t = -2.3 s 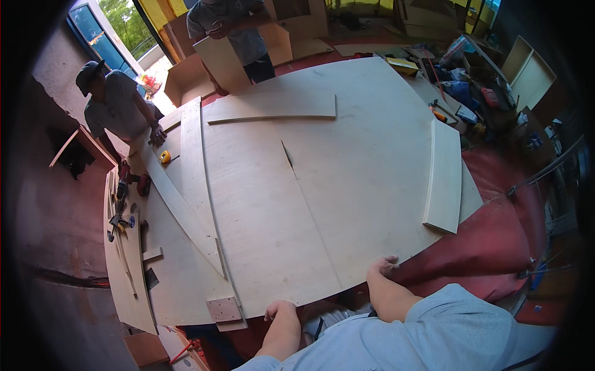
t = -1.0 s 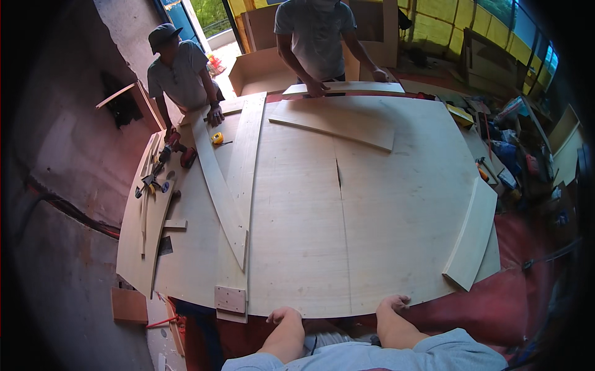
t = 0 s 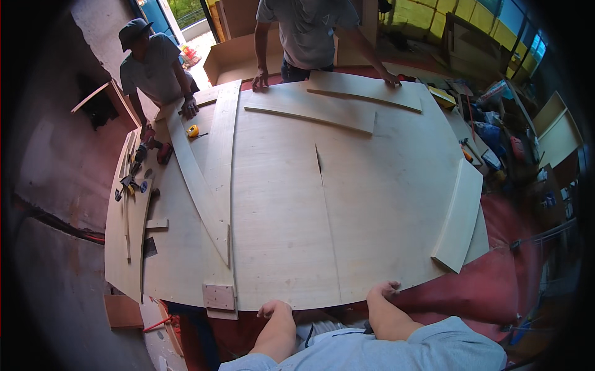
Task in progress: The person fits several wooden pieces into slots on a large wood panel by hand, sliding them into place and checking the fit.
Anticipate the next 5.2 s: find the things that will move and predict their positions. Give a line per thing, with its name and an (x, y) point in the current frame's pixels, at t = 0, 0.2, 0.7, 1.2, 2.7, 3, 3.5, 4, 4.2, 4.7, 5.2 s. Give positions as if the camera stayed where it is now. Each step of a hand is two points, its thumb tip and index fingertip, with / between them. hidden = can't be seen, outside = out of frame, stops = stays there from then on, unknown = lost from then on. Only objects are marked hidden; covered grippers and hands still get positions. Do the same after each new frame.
large plywood sheet: (126, 234) (126, 234) (126, 234) (126, 234) (126, 234) (120, 253) (128, 244) (122, 247) (112, 243) (110, 250) (102, 257)
left hand: (273, 312)/(266, 319) (264, 317)/(260, 322) (272, 317)/(267, 322) (278, 315)/(268, 313) (174, 327)/(177, 325) (147, 306)/(147, 311) (145, 310)/(146, 310) (145, 316)/(145, 314) (145, 315)/(145, 314) (143, 308)/(143, 306) (110, 311)/(113, 306)
right hand: (400, 283)/(394, 290) (395, 277)/(389, 285) (391, 281)/(388, 289) (402, 281)/(397, 290) (385, 287)/(390, 290) (216, 254)/(218, 252) (149, 179)/(154, 173) (155, 191)/(161, 187) (143, 177)/(152, 182) (166, 186)/(180, 194) (186, 291)/(196, 305)

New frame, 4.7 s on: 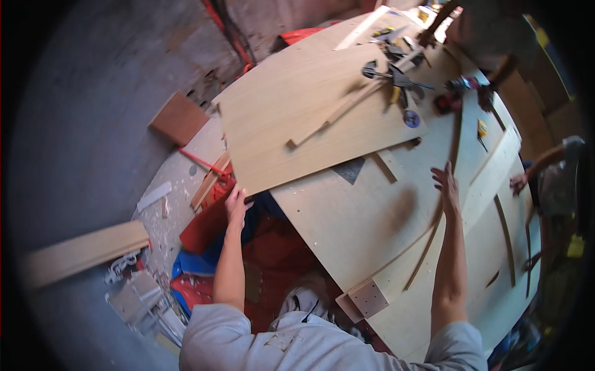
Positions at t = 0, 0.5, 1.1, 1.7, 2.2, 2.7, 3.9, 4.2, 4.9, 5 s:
large plywood sheet: (307, 119) (283, 114) (335, 133) stops
left hand: (243, 189)/(241, 181) (182, 143)/(195, 142) (203, 150)/(221, 156) (237, 232)/(250, 238) (303, 266)/(297, 257) (363, 259)/(351, 250) (369, 263)/(364, 254) (362, 258)/(354, 248) (358, 255)/(351, 246) (358, 255)/(352, 248)
right hand: (450, 164)/(433, 170) (368, 284)/(349, 290) (368, 308)/(353, 308) (387, 330)/(376, 329) (424, 346)/(420, 345) (421, 342)/(432, 345) (422, 344)/(432, 347) (423, 339)/(434, 342) (428, 343)/(435, 345) (431, 344)/(437, 347)

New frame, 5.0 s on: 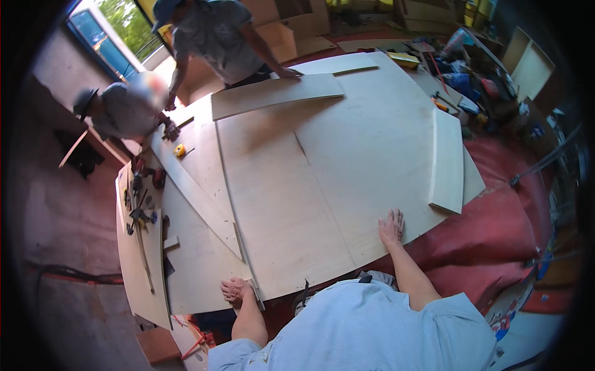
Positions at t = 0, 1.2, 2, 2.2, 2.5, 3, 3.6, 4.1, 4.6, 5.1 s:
right hand: (382, 220)/(394, 210) (395, 210)/(404, 203) (392, 213)/(402, 204) (393, 212)/(403, 203) (393, 211)/(403, 203) (396, 212)/(407, 205) (392, 212)/(402, 205) (393, 211)/(403, 203) (393, 211)/(404, 203) (381, 196)/(391, 187)

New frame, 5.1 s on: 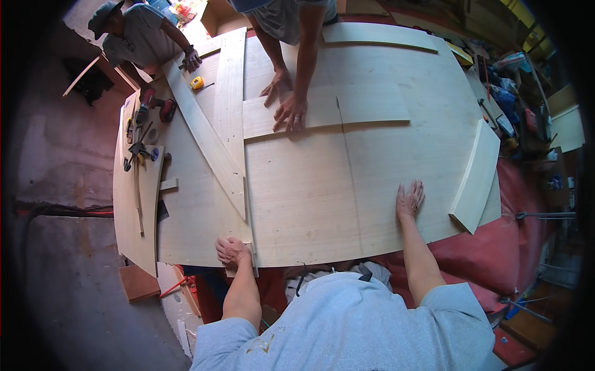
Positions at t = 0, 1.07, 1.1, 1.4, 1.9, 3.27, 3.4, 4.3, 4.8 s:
medium-length wooden board: (293, 111) (293, 111) (293, 111) (293, 111) (291, 182) (361, 249) (380, 243) (482, 177) (480, 173)
short wooden offcut: (375, 102) (375, 110) (374, 111) stops
left hand: (228, 239)/(219, 238) (230, 239)/(220, 238) (230, 239)/(219, 239) (230, 239)/(220, 238) (231, 238)/(221, 239) (307, 230)/(316, 228) (328, 225)/(336, 224) (288, 251)/(283, 252) (294, 254)/(286, 251)
right hand: (404, 185)/(417, 179) (388, 132)/(398, 121) (386, 131)/(395, 120) (386, 138)/(395, 124) (340, 164)/(342, 160) (366, 226)/(372, 225) (389, 230)/(390, 239) (480, 196)/(475, 206) (483, 196)/(477, 206)

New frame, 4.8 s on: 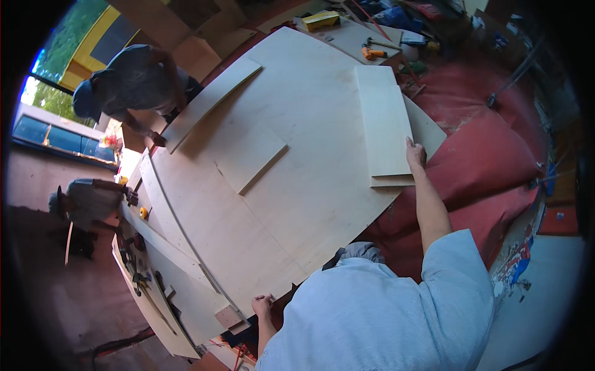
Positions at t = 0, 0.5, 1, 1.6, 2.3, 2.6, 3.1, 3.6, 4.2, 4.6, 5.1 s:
short wooden offcut: (252, 160) (252, 160) (252, 160) (298, 210) (229, 306) (206, 333) (250, 367) (223, 344) stops
left hand: (270, 295)/(263, 296) (270, 290)/(267, 293) (272, 295)/(271, 298) (318, 255)/(328, 256) (259, 309)/(260, 306) (224, 337)/(229, 332) (264, 360)/(273, 359) (248, 333)/(255, 335) (255, 339)/(257, 336) (234, 332)/(235, 331) (277, 294)/(256, 297)
right hand: (409, 137)/(412, 149) (358, 158)/(362, 147) (244, 137)/(243, 124) (298, 191)/(301, 179) (240, 274)/(243, 265) (240, 306)/(235, 294) (317, 255)/(318, 248) (288, 272)/(290, 261) (325, 270)/(327, 265) (320, 231)/(323, 228) (250, 136)/(249, 127)

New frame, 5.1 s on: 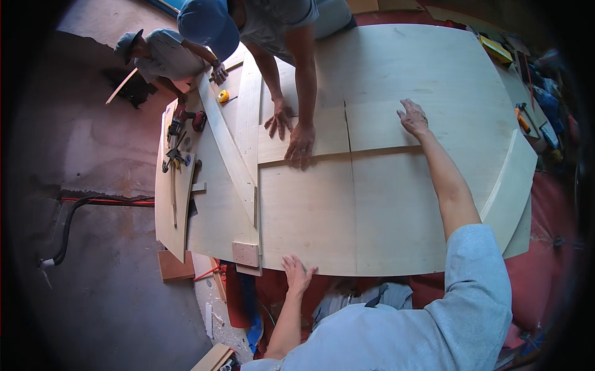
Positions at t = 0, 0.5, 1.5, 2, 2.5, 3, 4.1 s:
medium-length wooden board: (511, 190) (511, 190) (511, 190) (511, 190) (511, 190) (511, 190) (510, 202)
short wooden offcut: (384, 123) (394, 144) (295, 295) (264, 290) hidden hidden hidden
left hand: (315, 268)/(292, 255) (314, 259)/(291, 246) (286, 313)/(292, 308) (262, 290)/(265, 291) (321, 275)/(323, 273) (306, 283)/(308, 283) (369, 278)/(364, 276)
right hand: (398, 111)/(401, 102) (398, 127)/(404, 119) (337, 258)/(341, 255) (336, 263)/(343, 257) (364, 288)/(368, 284) (443, 286)/(440, 284) (489, 247)/(483, 257)

